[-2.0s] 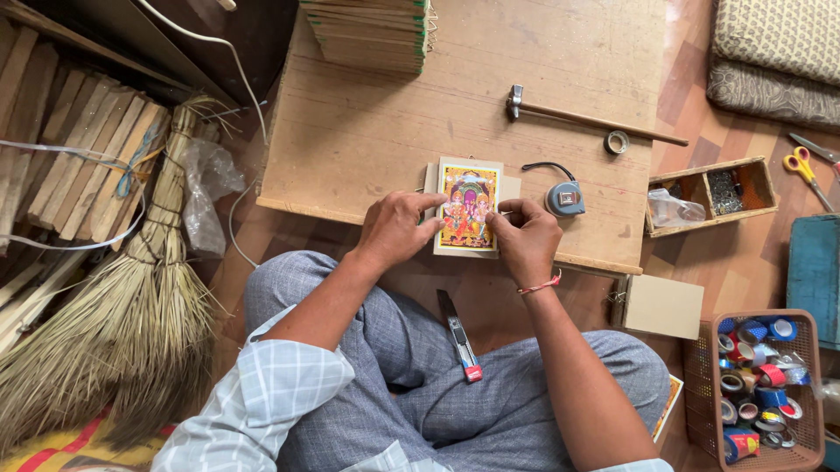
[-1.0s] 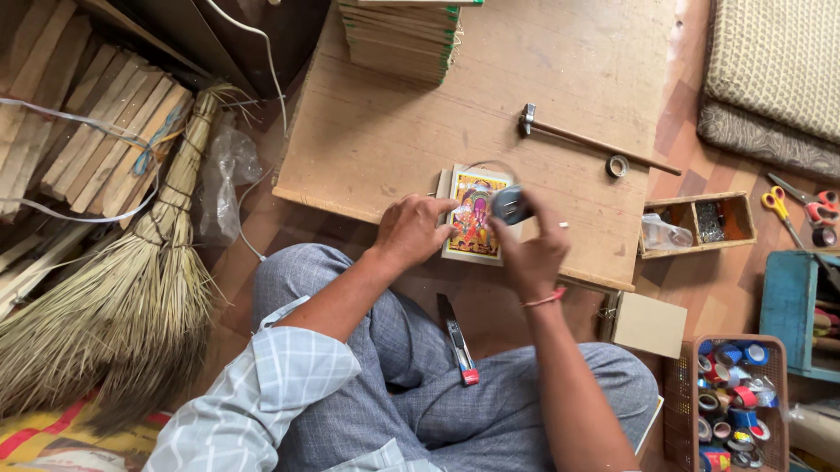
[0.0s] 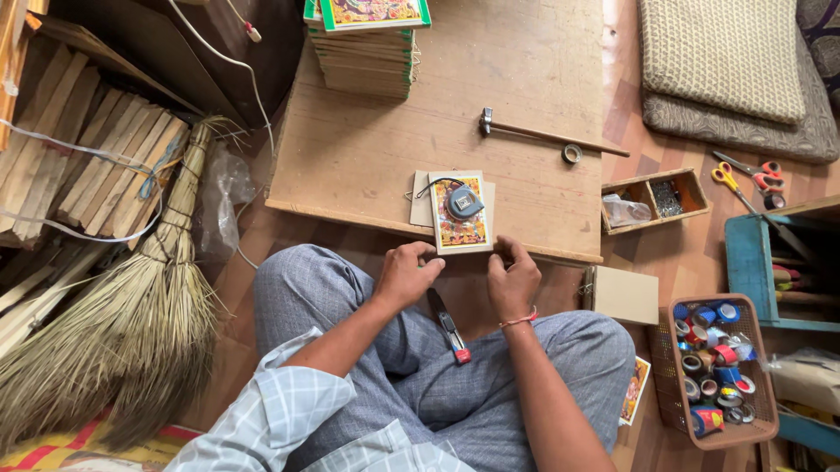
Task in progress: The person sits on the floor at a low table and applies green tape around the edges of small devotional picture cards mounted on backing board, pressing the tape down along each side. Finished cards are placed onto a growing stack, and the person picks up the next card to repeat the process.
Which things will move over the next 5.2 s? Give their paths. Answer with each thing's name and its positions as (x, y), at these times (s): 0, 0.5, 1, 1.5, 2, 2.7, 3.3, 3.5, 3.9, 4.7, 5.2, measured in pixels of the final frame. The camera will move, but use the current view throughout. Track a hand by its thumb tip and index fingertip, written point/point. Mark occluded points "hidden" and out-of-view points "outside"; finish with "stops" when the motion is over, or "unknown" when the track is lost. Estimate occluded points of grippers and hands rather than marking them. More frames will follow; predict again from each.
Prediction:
utility knife with red end: (449, 326) (449, 326) (449, 326) (449, 326) (449, 326) (449, 326) (449, 326) (449, 326) (449, 326) (434, 307) (454, 286)
small green tape roll: (423, 261) (448, 272) (452, 278) (427, 257) (421, 249) (427, 249) (425, 251) (425, 251) (426, 251) hidden hidden
left hand: (440, 259)/(436, 246) (449, 280)/(457, 237) (453, 285)/(465, 252) (444, 259)/(426, 259) (434, 247)/(431, 247) (438, 248)/(431, 249) (438, 248)/(431, 249) (438, 247)/(433, 251) (442, 246)/(438, 253) (441, 244)/(435, 244) (432, 246)/(440, 227)
right hand: (496, 253)/(501, 237) (462, 275)/(457, 263) (468, 275)/(464, 270) (489, 252)/(492, 251) (492, 243)/(494, 243) (491, 244)/(493, 243) (489, 243)/(500, 238) (490, 240)/(499, 237) (447, 241)/(495, 237) (435, 315)/(442, 302) (453, 302)/(460, 269)

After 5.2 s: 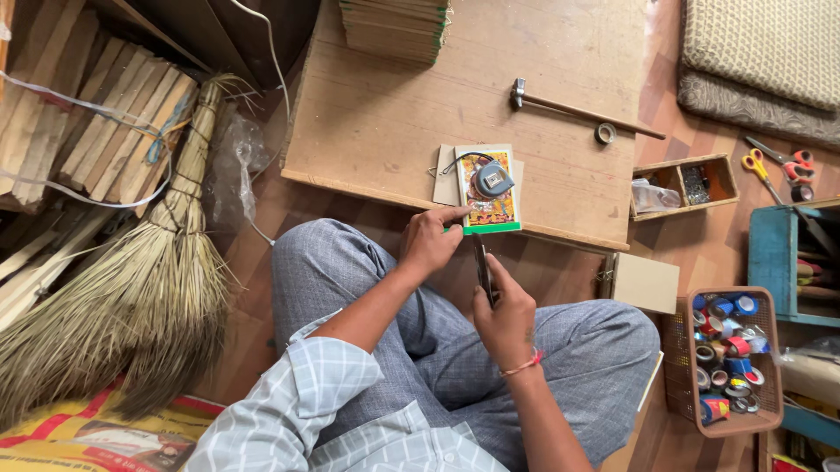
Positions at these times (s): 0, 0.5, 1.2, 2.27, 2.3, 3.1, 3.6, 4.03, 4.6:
blue-grey tape measure: (492, 181) (492, 181) (492, 181) (549, 190) (559, 194) (576, 202) (576, 202) (576, 202) (545, 187)
utility knife with red end: (484, 273) (469, 251) (451, 290) (463, 314) stops
left hand: (458, 227)/(467, 207) (459, 225)/(469, 204) (454, 223)/(467, 207) (475, 223)/(476, 224) (474, 221)/(475, 222) (460, 227)/(456, 246) (472, 227)/(465, 244) (471, 225)/(463, 240) (473, 222)/(464, 236)
right hand: (479, 288)/(489, 254) (472, 278)/(470, 244) (461, 280)/(465, 267) (530, 181)/(558, 176) (540, 182)/(570, 178) (478, 237)/(472, 235) (495, 221)/(490, 225) (507, 228)/(508, 237) (533, 194)/(554, 176)

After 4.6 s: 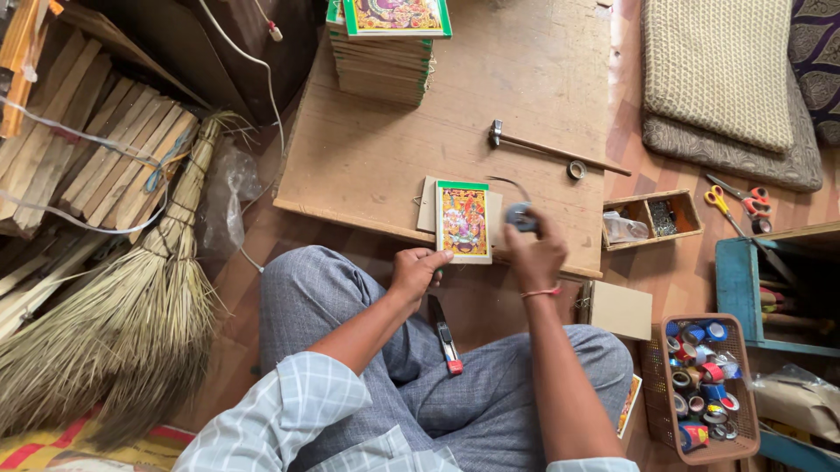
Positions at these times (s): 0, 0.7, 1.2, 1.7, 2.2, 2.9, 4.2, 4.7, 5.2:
blue-grey tape measure: (521, 218) (474, 223) stops
utility knife with red end: (446, 337) (446, 337) (446, 337) (446, 337) (446, 337) (446, 337) (446, 337) (446, 337) (471, 323)
small green tape roll: hidden hidden (464, 286) (460, 278) (436, 260) (434, 258) hidden hidden hidden
left hand: (454, 249)/(446, 263) (446, 274)/(445, 264) (461, 297)/(467, 252) (461, 283)/(450, 283) (448, 258)/(431, 261) (449, 257)/(441, 256) (449, 258)/(447, 261) (453, 255)/(452, 256) (450, 255)/(446, 251)
right hand: (510, 224)/(529, 207) (499, 284)/(498, 274) (474, 286)/(469, 278) (472, 278)/(474, 275) (497, 252)/(501, 252) (497, 250)/(519, 246) (464, 252)/(495, 244) (512, 248)/(507, 248) (470, 304)/(474, 293)

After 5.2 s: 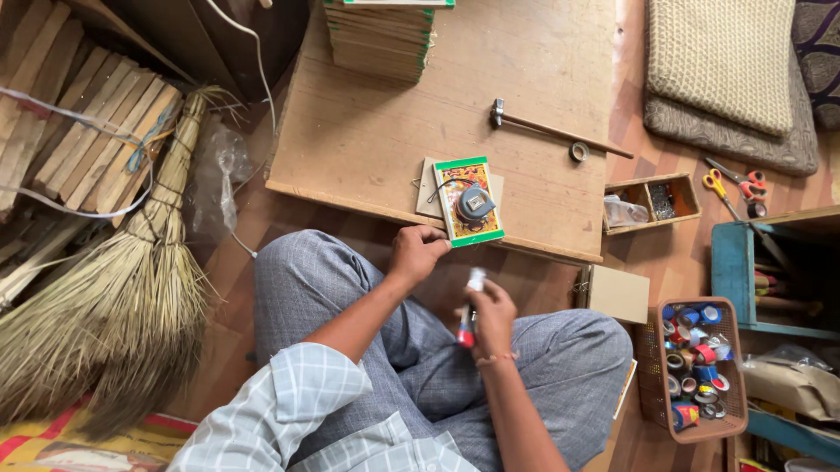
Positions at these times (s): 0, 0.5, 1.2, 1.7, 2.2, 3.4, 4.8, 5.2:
blue-grey tape measure: (475, 203) (475, 203) (475, 203) (475, 203) (479, 207) (548, 215) stops
devotional picture card on backing board: (469, 202) (468, 202) (472, 207) (475, 204) (475, 205) (473, 100) outside outside
utility knife with red end: (470, 308) (462, 282) (449, 320) stops
left hand: (451, 240)/(446, 236) (445, 241)/(445, 235) (438, 239)/(442, 231) (436, 239)/(441, 232) (429, 223)/(428, 230) (445, 209)/(454, 226) (437, 227)/(426, 203) (431, 219)/(424, 202)
right hand: (470, 289)/(474, 278) (457, 292)/(458, 256) (459, 281)/(462, 268) (472, 238)/(483, 228) (447, 242)/(481, 229) (488, 147)/(486, 136) (489, 249)/(515, 226) (635, 288)/(660, 250)

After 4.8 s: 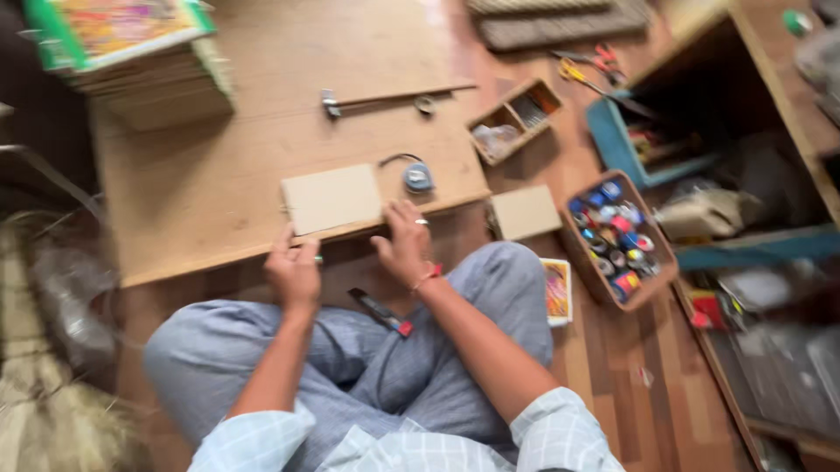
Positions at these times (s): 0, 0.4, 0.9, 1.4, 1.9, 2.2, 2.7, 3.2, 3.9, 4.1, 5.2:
small green tape roll: (316, 260) (310, 254) (325, 271) (339, 287) (337, 274) (322, 273) (322, 267) hidden hidden hidden hidden
plain beige backing board: (525, 212) (525, 212) (513, 213) (349, 212) stops
colourful devotional picture print: (555, 290) (555, 290) (555, 290) (555, 290) (557, 288) (557, 287) (631, 250) (351, 219) (346, 213) stops
left hand: (315, 241)/(297, 223) (301, 238)/(290, 225) (308, 239)/(302, 230) (340, 254)/(347, 253) (337, 251)/(339, 250) (320, 248)/(326, 251) (317, 244)/(321, 247) (319, 234)/(309, 211) (328, 235)/(322, 214) stops
right hand: (374, 237)/(384, 206) (519, 206)/(524, 163) (506, 227)/(508, 164) (302, 205)/(365, 156) (565, 263)/(588, 263) (550, 290)/(572, 286) (638, 258)/(643, 260) (374, 211)/(377, 205) stops

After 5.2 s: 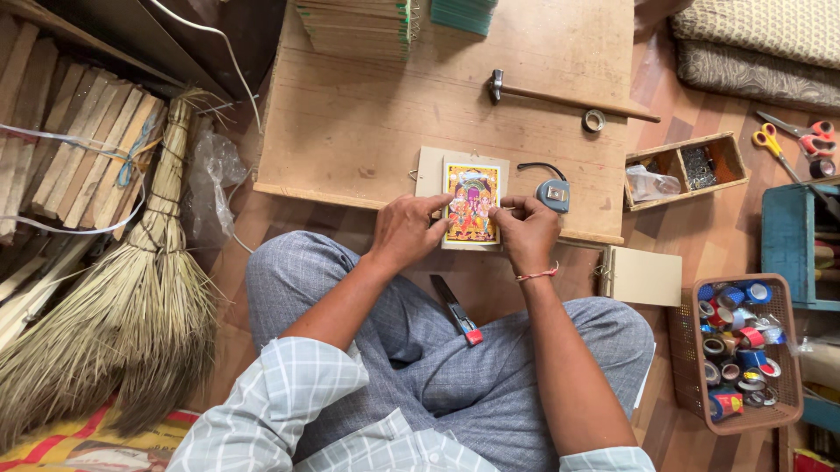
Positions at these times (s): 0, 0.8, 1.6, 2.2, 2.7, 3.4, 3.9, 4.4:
blue-grey tape measure: (554, 195) (554, 195) (488, 192) (476, 192) stops
small green tape roll: hidden hidden hidden hidden hidden (459, 269) (445, 263) (439, 246)
left hand: (448, 222)/(452, 197) (452, 225)/(454, 199) (450, 225)/(451, 200) (442, 241)/(434, 232) (447, 266)/(449, 231) (458, 288)/(461, 232) (461, 267)/(445, 265) (456, 246)/(433, 244)
right hand: (496, 208)/(503, 203) (494, 211)/(508, 203) (474, 209)/(499, 180) (499, 260)/(515, 240) (511, 248)/(521, 238) (470, 270)/(469, 263) (493, 252)/(499, 251) (512, 236)/(516, 234)

